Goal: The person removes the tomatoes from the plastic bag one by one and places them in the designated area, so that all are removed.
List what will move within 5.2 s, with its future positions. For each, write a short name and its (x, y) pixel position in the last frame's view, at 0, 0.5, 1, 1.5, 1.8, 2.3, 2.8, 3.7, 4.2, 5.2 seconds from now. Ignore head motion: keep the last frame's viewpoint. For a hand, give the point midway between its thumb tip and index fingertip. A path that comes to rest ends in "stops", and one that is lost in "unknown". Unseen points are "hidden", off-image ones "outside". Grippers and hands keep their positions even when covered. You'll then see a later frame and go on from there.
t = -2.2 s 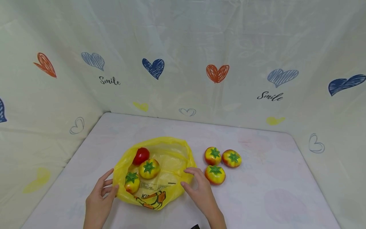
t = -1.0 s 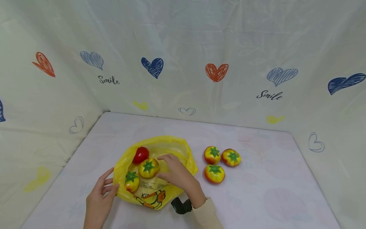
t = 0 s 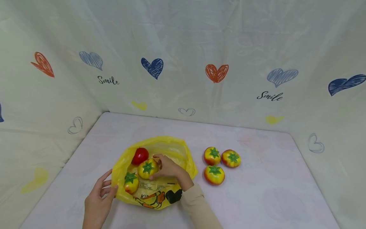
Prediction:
yellow-red tomato with green top: (148, 169) (148, 169) (149, 169) (149, 171) (150, 173) (154, 172) (161, 171) (183, 173) (194, 173) (226, 171)
right hand: (148, 169) (145, 170) (145, 173) (145, 174) (147, 176) (151, 173) (158, 172) (182, 172) (193, 172) (228, 173)

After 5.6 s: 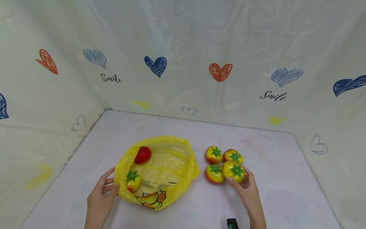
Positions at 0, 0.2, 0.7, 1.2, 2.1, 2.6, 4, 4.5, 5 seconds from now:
right hand: (236, 173) (238, 173) (241, 176) (240, 180) (242, 179) (243, 178) (247, 175) (238, 171) (219, 169)

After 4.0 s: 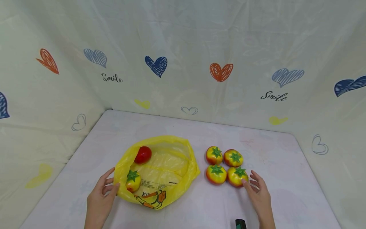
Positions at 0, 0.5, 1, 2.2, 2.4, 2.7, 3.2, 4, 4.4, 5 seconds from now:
right hand: (248, 175) (238, 171) (220, 170) (153, 177) (146, 179) (140, 178) (136, 180) (130, 182) stops

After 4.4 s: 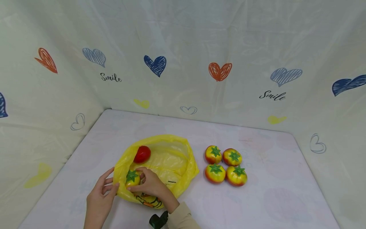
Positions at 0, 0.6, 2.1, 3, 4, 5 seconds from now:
yellow-red tomato with green top: (133, 179) (133, 179) (148, 173) (178, 174) (208, 184) (226, 194)
right hand: (128, 181) (128, 182) (148, 173) (179, 175) (208, 186) (226, 197)

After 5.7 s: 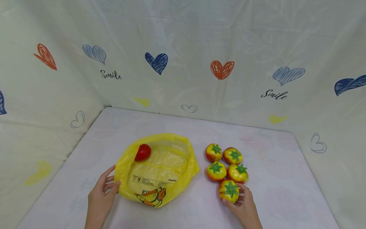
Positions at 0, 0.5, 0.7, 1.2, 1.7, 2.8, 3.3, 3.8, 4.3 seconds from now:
right hand: (229, 194) (231, 193) (230, 193) (234, 191) (223, 183) (181, 168) (162, 161) (151, 157) (147, 151)

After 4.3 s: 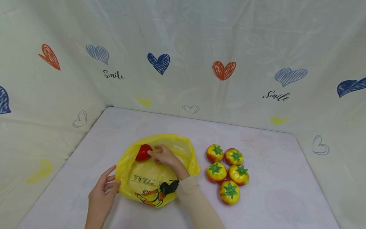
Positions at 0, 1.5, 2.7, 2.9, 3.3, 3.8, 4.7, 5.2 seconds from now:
red tomato with yellow-green top: (144, 153) (142, 155) (146, 161) (147, 162) (154, 164) (176, 171) (197, 190) (173, 226)
right hand: (148, 151) (138, 154) (146, 159) (148, 160) (156, 163) (179, 172) (227, 183) outside

